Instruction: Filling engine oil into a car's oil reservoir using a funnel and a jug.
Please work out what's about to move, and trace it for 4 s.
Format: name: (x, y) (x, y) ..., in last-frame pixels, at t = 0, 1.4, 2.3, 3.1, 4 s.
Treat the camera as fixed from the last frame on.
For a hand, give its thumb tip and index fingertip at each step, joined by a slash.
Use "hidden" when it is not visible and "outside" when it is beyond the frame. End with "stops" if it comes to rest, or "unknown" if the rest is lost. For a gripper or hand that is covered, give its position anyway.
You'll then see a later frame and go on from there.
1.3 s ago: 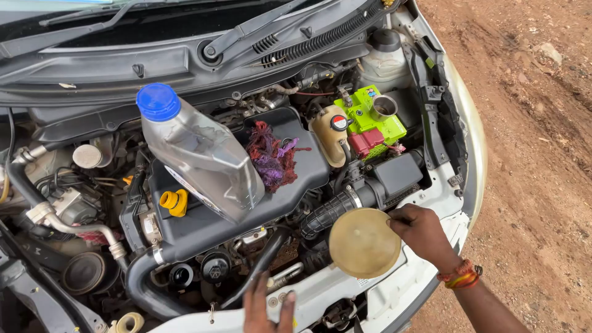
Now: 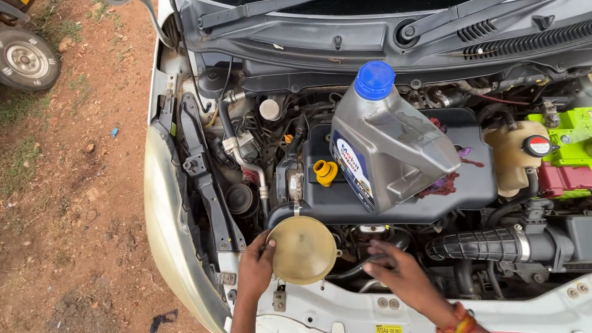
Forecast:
translucent yellowish plastic funnel: (302, 250) (336, 260) (362, 264) (358, 278) (528, 278)
left hand: (273, 239)/(271, 229) (304, 263)/(301, 253) (327, 271)/(322, 264) (326, 270)/(321, 260) (460, 282)/(433, 253)
right hand: (369, 268)/(372, 245) (322, 279)/(319, 247) (336, 303)/(342, 298) outside (494, 291)/(517, 266)

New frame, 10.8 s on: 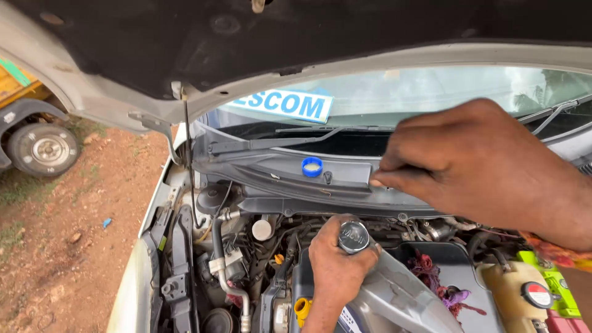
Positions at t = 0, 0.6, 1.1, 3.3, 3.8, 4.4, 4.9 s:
grey Mobil engine oil jug: (398, 298) (396, 306) (401, 303) (420, 329) (405, 306) (400, 314) (400, 314)
round silver foil seal: (353, 236) (353, 236) (348, 242) (417, 258) hidden hidden hidden
left hand: (377, 248)/(359, 227) (378, 251)/(359, 231) (385, 250)/(355, 219) (398, 261)/(375, 231) (390, 247)/(369, 224) outside outside
right hand: (367, 207)/(384, 200) (346, 197)/(359, 180) (358, 240)/(368, 237) (446, 277)/(445, 267) unknown

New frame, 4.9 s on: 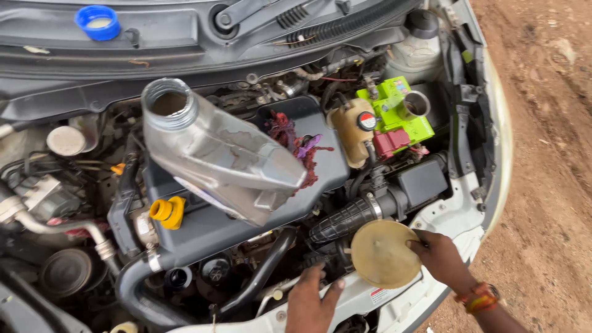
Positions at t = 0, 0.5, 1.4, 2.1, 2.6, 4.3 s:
translucent yellowish plastic funnel: (386, 253) (250, 311) (182, 309) (181, 299) (179, 293) (167, 302)
left hand: (341, 284)/(321, 264) (247, 331)/(199, 287) (169, 312)/(166, 292) (163, 298)/(161, 281) (173, 332)/(158, 271) outside/(155, 271)
right hand: (410, 244)/(412, 240) (278, 286)/(281, 272) (208, 306)/(212, 282) (212, 287)/(211, 271) (311, 229)/(332, 198) unknown

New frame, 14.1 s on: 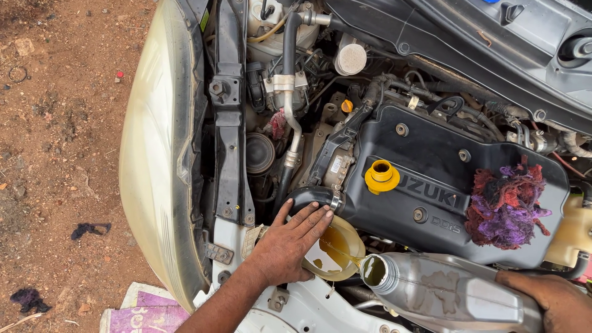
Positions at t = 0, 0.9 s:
right hand: (554, 326)/(539, 274) (516, 328)/(500, 273)

